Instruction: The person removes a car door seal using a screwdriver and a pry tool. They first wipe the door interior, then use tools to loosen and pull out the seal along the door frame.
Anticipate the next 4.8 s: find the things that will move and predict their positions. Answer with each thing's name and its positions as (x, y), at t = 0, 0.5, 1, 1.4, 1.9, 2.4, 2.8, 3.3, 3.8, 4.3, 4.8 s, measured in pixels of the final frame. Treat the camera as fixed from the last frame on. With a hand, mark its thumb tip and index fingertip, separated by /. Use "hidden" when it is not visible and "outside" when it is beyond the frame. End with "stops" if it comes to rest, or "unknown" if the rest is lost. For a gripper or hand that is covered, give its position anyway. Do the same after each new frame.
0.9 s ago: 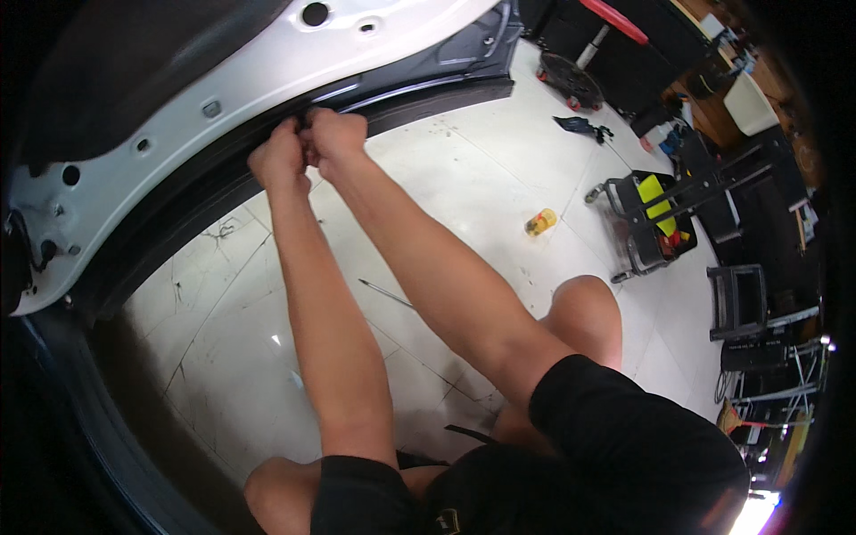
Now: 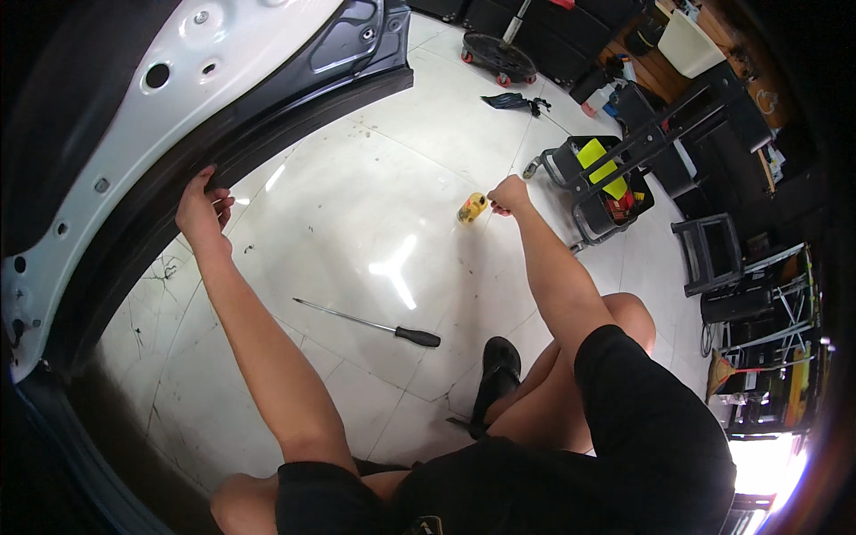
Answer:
left hand: (204, 176)/(212, 167) (207, 175)/(216, 165) (212, 176)/(220, 166) (209, 178)/(219, 167) (207, 182)/(213, 170) (206, 181)/(215, 170) (203, 184)/(212, 172) (110, 269)/(115, 261) (101, 271)/(112, 269) (105, 272)/(110, 270) (110, 280)/(117, 278)
right hand: (490, 194)/(494, 201) (365, 67)/(358, 75) (369, 65)/(366, 77) (362, 74)/(371, 85) (353, 88)/(363, 82) (476, 129)/(476, 126) (482, 168)/(485, 173) (211, 238)/(225, 242) (110, 260)/(111, 268) (111, 260)/(111, 263) (113, 271)/(115, 275)

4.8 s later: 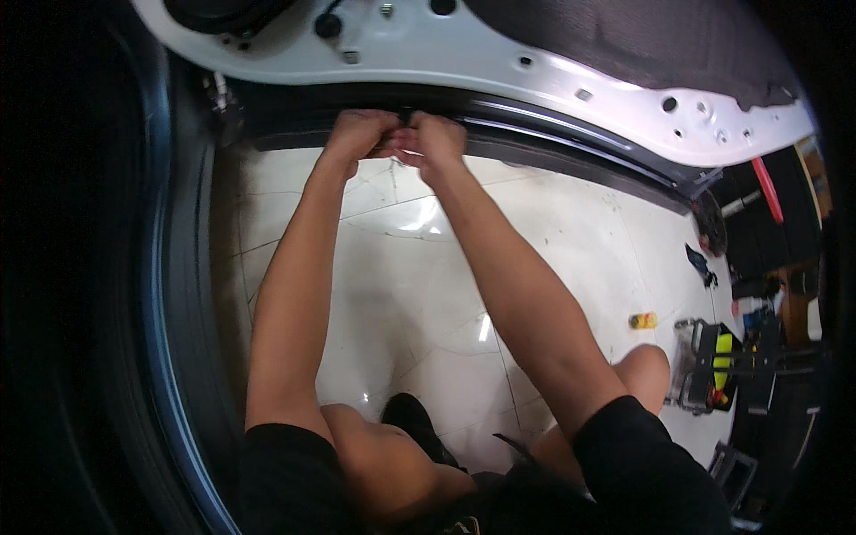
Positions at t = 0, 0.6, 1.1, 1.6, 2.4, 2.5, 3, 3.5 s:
left hand: (398, 119)/(399, 123) (285, 105)/(291, 108) (286, 107)/(288, 111) (320, 119)/(324, 121) (472, 132)/(452, 137) (490, 140)/(469, 144) (471, 162)/(454, 166) (644, 306)/(629, 300)
right hand: (410, 116)/(403, 120) (310, 114)/(305, 119) (296, 101)/(294, 107) (333, 107)/(321, 119) (639, 317)/(638, 311) (635, 316)/(635, 309) (716, 337)/(715, 331) unknown

